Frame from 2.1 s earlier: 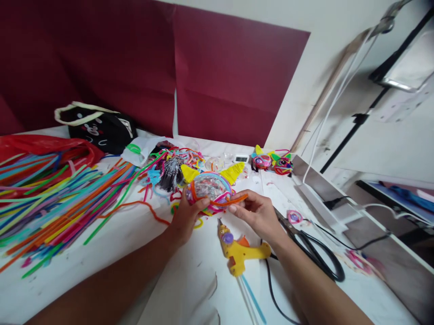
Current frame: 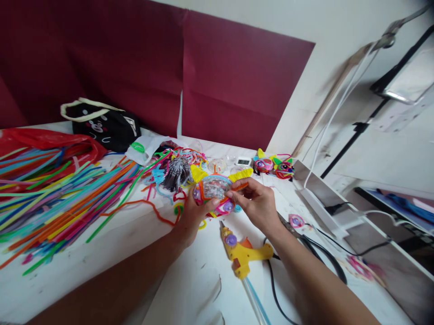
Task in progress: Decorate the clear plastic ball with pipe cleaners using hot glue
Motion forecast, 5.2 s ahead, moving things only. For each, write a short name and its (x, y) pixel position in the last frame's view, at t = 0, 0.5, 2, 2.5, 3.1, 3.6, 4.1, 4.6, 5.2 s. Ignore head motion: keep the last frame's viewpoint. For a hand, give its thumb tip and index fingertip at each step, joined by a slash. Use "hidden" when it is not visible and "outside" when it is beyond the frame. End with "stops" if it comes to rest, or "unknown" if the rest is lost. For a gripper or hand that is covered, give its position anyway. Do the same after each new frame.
right hand: (225, 193)/(231, 191) (227, 193)/(230, 192) (226, 194)/(226, 194) (229, 190)/(233, 187) (228, 189)/(232, 193) (228, 189)/(233, 191) (233, 189)/(236, 191) stops

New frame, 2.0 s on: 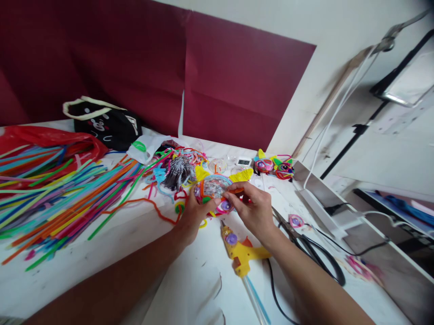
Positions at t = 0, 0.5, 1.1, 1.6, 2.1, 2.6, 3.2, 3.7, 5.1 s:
left hand: (220, 200)/(207, 184) (219, 197)/(206, 183) (223, 200)/(208, 184) (220, 199)/(206, 182) (220, 200)/(205, 180) (219, 200)/(205, 181) (218, 200)/(205, 181) (219, 202)/(204, 182) (214, 199)/(202, 176)
right hand: (227, 193)/(227, 193) (230, 189)/(234, 186) (229, 188)/(234, 192) (229, 188)/(234, 190) (234, 188)/(237, 190) (233, 187)/(237, 193) (233, 188)/(237, 196) (232, 190)/(237, 197) (231, 189)/(237, 193)

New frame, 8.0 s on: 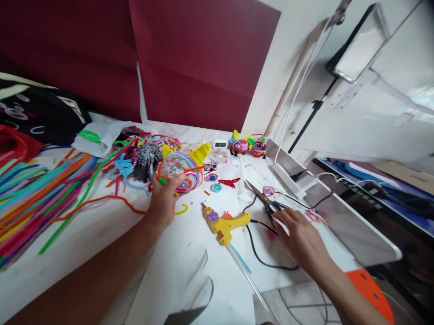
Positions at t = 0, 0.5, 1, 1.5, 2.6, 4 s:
decorated plastic ball with yellow ears: (180, 171) (181, 174) (183, 175) (185, 176) (189, 179) (190, 181)
orange pipe cleaner: (184, 172) (185, 174) (186, 174) (187, 174) (192, 178) (193, 179)
black-handled scissors: (270, 205) (268, 206) (265, 207) (241, 204) (233, 202) (230, 204)
left hand: (185, 175)/(170, 165) (185, 177)/(169, 168) (185, 176)/(174, 169) (186, 178)/(179, 175) (189, 179)/(186, 176) (191, 181)/(188, 178)
right hand: (277, 222)/(272, 220) (285, 222)/(282, 210) (268, 220)/(262, 201) (241, 219)/(242, 199) (233, 214)/(235, 197) (233, 212)/(232, 198)

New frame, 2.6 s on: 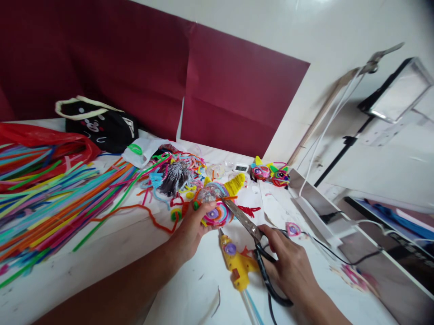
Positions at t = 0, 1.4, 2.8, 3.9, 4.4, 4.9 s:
black-handled scissors: (258, 236) (253, 237) (292, 257) stops
left hand: (215, 202)/(211, 197) (216, 203)/(212, 199) (217, 205)/(201, 187) (211, 197)/(203, 181) (213, 197)/(203, 181) (219, 201)/(212, 187)
right hand: (256, 251)/(259, 230) (256, 247)/(255, 230) (261, 230)/(260, 219) (227, 203)/(241, 201) (232, 202)/(240, 196) (231, 203)/(239, 196)

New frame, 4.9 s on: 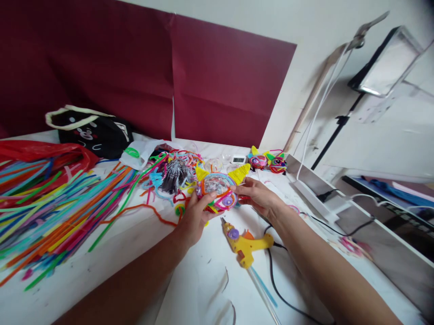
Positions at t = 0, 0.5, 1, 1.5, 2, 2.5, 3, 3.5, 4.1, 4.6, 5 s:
decorated plastic ball with yellow ears: (217, 190) (216, 192) (215, 193) (210, 188) (208, 185) (206, 186) (205, 186) stops
orange pipe cleaner: (217, 198) (217, 200) (216, 198) (210, 190) stops
yellow hot glue gun: (242, 246) (242, 246) (242, 246) (242, 246) (242, 246) (239, 246) (241, 245) (234, 237) (223, 229) stops
light blue pipe cleaner piece: (264, 286) (264, 286) (264, 286) (264, 286) (264, 286) (264, 286) (264, 286) (244, 279) (226, 261) stops
left hand: (217, 192)/(210, 179) (219, 195)/(209, 182) (217, 193)/(208, 184) (211, 189)/(204, 182) (207, 185)/(204, 180) (207, 188)/(201, 180) stops
right hand: (229, 192)/(237, 185) (226, 191)/(235, 184) (224, 187)/(235, 185) (260, 219)/(260, 219) (277, 283)/(269, 279) (259, 252)/(243, 237) (249, 248)/(243, 239) (237, 235)/(232, 229) (230, 226)/(226, 224) (233, 223)/(230, 229) (237, 222)/(232, 230)

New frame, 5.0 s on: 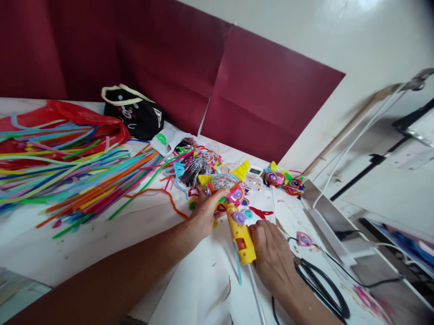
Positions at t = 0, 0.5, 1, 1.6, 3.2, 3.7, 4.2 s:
yellow hot glue gun: (241, 236) (243, 238) (250, 249) (248, 260) stops
light blue pipe cleaner piece: (239, 268) (240, 269) (226, 257) stops
right hand: (256, 233)/(249, 239) (255, 236)/(247, 232) (258, 247)/(251, 239) (266, 271)/(252, 255) (243, 217)/(232, 200) stops

